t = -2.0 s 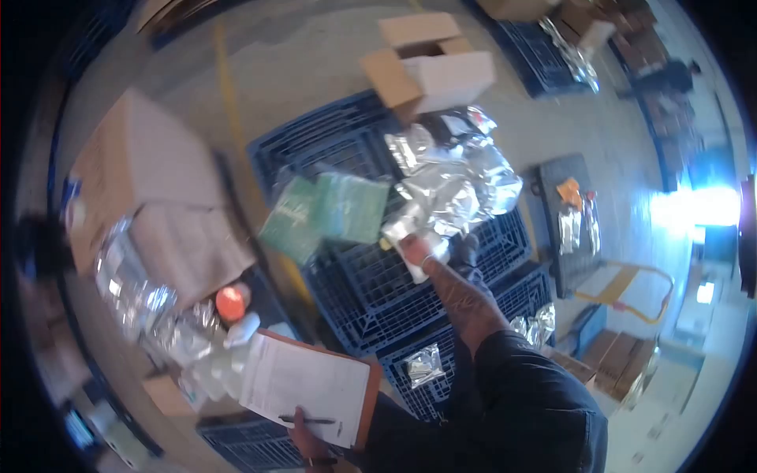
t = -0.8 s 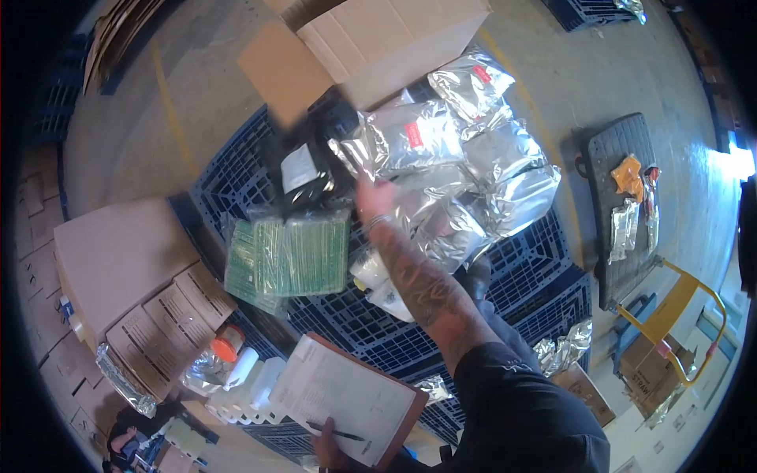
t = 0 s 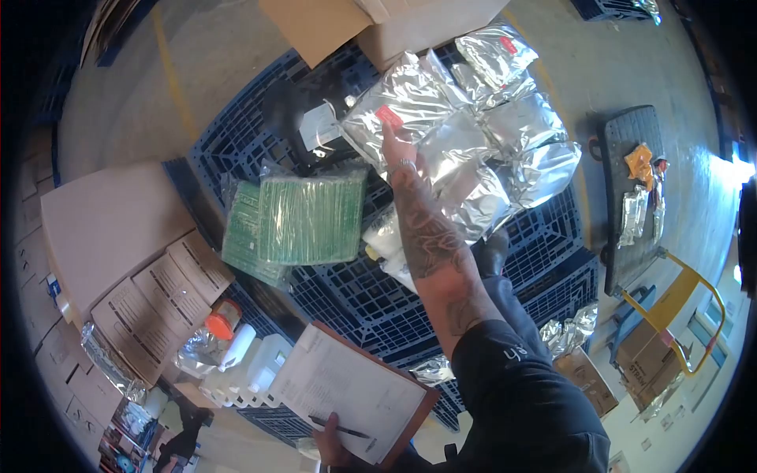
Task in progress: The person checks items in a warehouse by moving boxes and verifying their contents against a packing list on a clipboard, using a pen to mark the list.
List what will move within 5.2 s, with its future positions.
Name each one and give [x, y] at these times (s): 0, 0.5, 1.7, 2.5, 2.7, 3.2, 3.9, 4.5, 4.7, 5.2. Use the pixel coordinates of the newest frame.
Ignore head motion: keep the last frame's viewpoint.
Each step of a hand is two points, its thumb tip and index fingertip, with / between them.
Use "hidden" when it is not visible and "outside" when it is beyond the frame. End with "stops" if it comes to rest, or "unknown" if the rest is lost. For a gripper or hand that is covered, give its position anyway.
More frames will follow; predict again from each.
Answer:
clipboard with packing list: [354, 393] [356, 399] outside outside outside hidden hidden hidden hidden hidden
black pen: [339, 428] [344, 432] outside outside outside hidden hidden hidden hidden hidden
silver foil pouch with red label: [396, 112] [392, 96] [197, 412] [153, 352] stops
left hand: [335, 418]/[325, 408] [339, 424]/[332, 416] outside outside outside unknown
right hand: [382, 122]/[394, 139] [393, 102]/[395, 110] [185, 435]/[180, 419] outside outside unknown

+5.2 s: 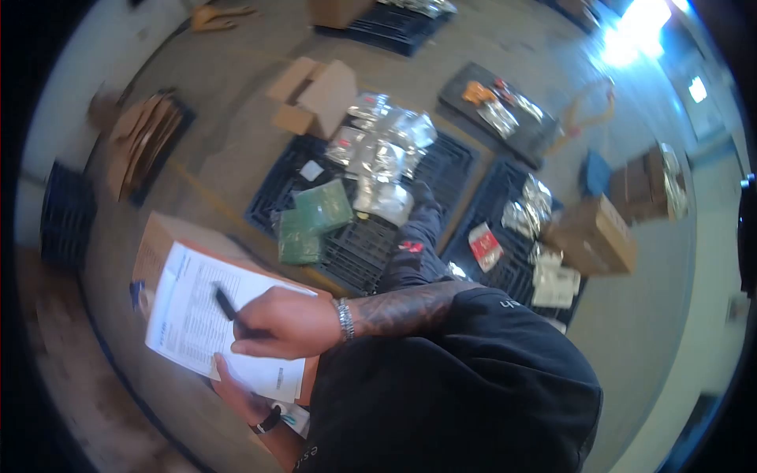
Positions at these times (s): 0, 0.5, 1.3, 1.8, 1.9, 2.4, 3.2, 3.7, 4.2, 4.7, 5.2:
clipboard with packing list: [234, 324] [290, 271] [303, 255] [277, 274] [270, 284] [259, 344] [271, 378] outside outside outside hidden
black pen: [229, 310] [289, 279] [299, 272] [296, 259] [298, 266] [196, 294] [208, 316] hidden hidden hidden hidden
left hand: [216, 358]/[218, 343] [250, 286]/[263, 280] [264, 271]/[263, 266] [262, 293]/[262, 284] [260, 300]/[259, 291] [255, 357]/[257, 351] [275, 386]/[271, 382] outside outside outside unknown
right hand: [245, 353]/[249, 341] [305, 309]/[315, 307] [309, 301]/[320, 301] [295, 284]/[312, 289] [291, 274]/[306, 280] [201, 305]/[220, 301] [219, 325]/[235, 318] unknown

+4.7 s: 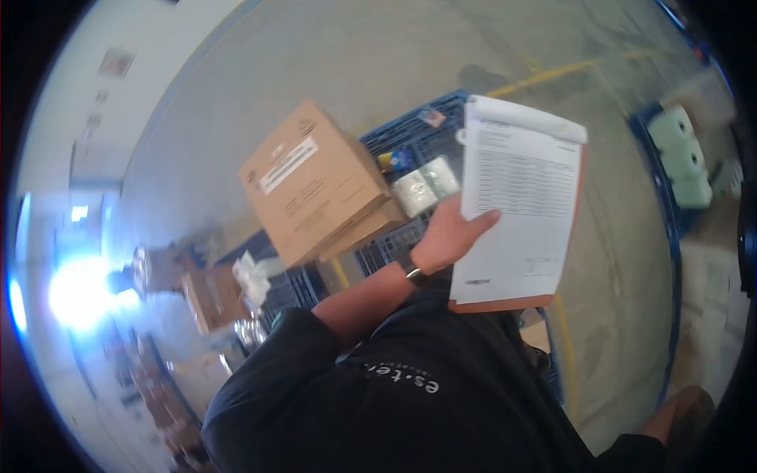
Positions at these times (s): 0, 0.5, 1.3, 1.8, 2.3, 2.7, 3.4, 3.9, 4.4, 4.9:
clipboard with packing list: [518, 203] [512, 195] [469, 311] [483, 319] [546, 371] [599, 421] outside outside stops
blue and yellow packet: [397, 161] [397, 161] [397, 161] [419, 207] [449, 230] [485, 460] outside hidden hidden hidden
left hand: [494, 214]/[494, 202] [499, 226]/[491, 205] [465, 352]/[459, 353] [478, 333]/[476, 342] [560, 394]/[557, 393] [615, 423]/[614, 421] outside outside outside unknown
right hand: [694, 346]/[691, 341] [724, 208]/[721, 208] [421, 155]/[428, 158] [428, 210]/[431, 200] [456, 220]/[456, 216] [480, 427]/[484, 420] outside outside outside outside

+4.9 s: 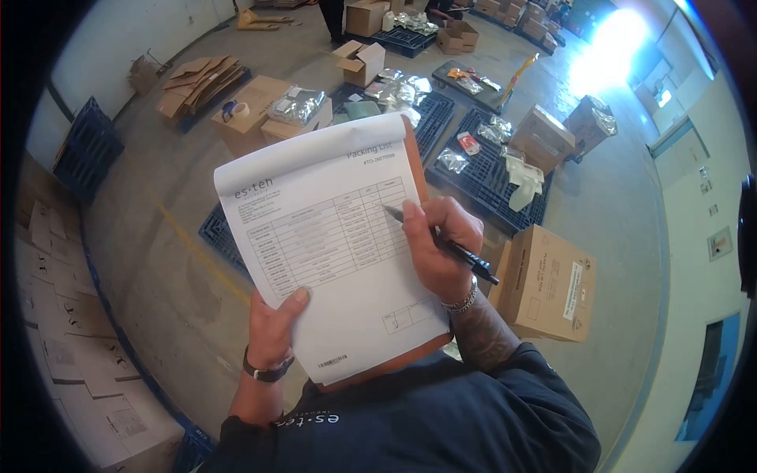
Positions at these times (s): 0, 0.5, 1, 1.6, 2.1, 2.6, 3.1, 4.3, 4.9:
clipboard with packing list: [336, 245] [333, 239] [412, 193] [449, 152] [452, 106] [451, 94] [388, 126] [379, 146] [385, 150]
black pen: [442, 244] [442, 240] [500, 181] [518, 145] [504, 102] [500, 83] [422, 84] [378, 142] [397, 151]
right hand: [410, 208]/[426, 229] [409, 204]/[426, 224] [475, 150]/[485, 164] [503, 125]/[505, 140] [488, 87]/[497, 97] [482, 72]/[492, 80] [423, 84]/[422, 87] [358, 113]/[366, 113] [359, 99]/[362, 101]

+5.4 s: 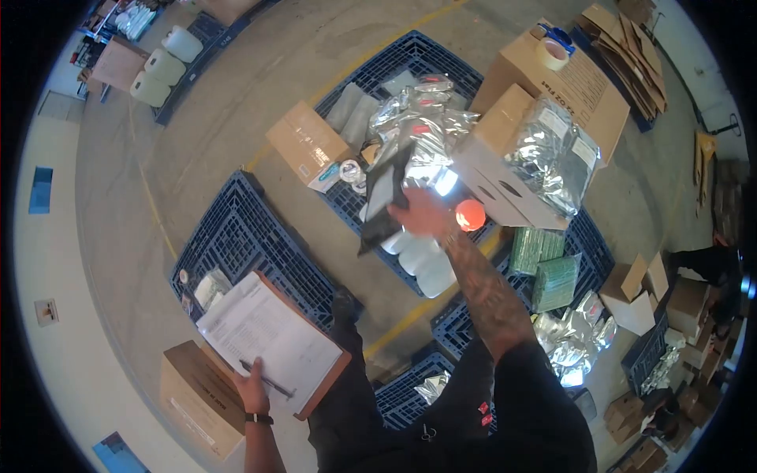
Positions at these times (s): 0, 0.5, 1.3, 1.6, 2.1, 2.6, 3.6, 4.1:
clipboard with packing list: [274, 343] [326, 338] [473, 330] [469, 327] [457, 319] [453, 333] [253, 345] [247, 342]
black pen: [267, 380] [309, 371] [466, 348] [462, 342] [450, 335] [436, 355] [243, 382] [235, 376]
black pouch with white label: [383, 195] [378, 154] stops
pack of green straws: [556, 283] [556, 283] [559, 281] [559, 259] [535, 245] [534, 248] [255, 99] [317, 132]
pack of green straws: [536, 250] [536, 250] [536, 250] [536, 250] [527, 251] [520, 266] [280, 125] [317, 147]
left hand: [259, 362]/[250, 354] [308, 352]/[297, 340] [470, 335]/[460, 327] [466, 330]/[455, 323] [456, 323]/[440, 314] [442, 341]/[435, 336] [238, 364]/[234, 356] [232, 359]/[231, 354]
right hand: [393, 209]/[408, 203] [462, 216]/[467, 213] [546, 277]/[556, 267] [548, 253]/[557, 246] [554, 264]/[557, 275] [550, 265]/[545, 272] [290, 97]/[296, 102] [325, 164]/[333, 170]

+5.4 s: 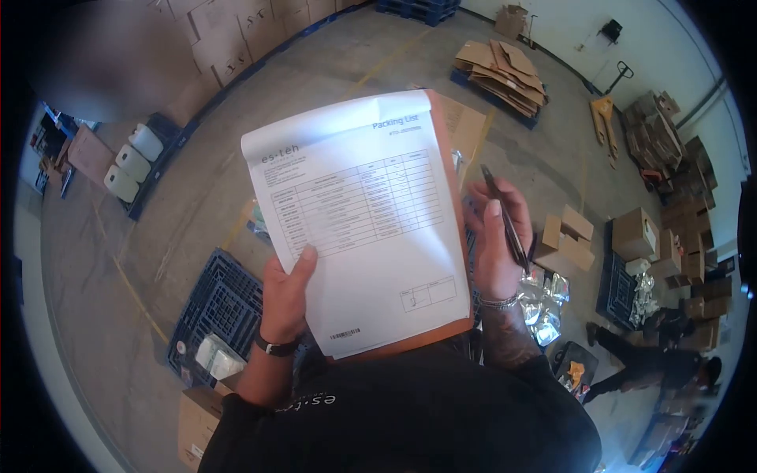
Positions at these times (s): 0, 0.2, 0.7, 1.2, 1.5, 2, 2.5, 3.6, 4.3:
clipboard with packing list: [361, 225] [361, 224] [389, 229] [456, 259] [474, 290] [471, 304] [451, 322] [418, 431] [388, 409]
black pen: [506, 221] [495, 217] [502, 243] [544, 311] [542, 361] [531, 374] [486, 433] outside [469, 446]
left hand: [310, 250]/[319, 233] [311, 256]/[321, 237] [332, 263]/[329, 238] [403, 265]/[407, 241] [436, 282]/[435, 256] [465, 291]/[455, 271] [442, 301]/[447, 278] [409, 433]/[411, 423] [369, 427]/[372, 415]
right hand: [495, 206]/[497, 186] [488, 204]/[481, 182] [487, 220]/[488, 205] [549, 291]/[547, 276] [552, 340]/[553, 324] [544, 369]/[547, 357] [500, 422]/[509, 421] [512, 472]/[519, 464] [465, 427]/[479, 416]

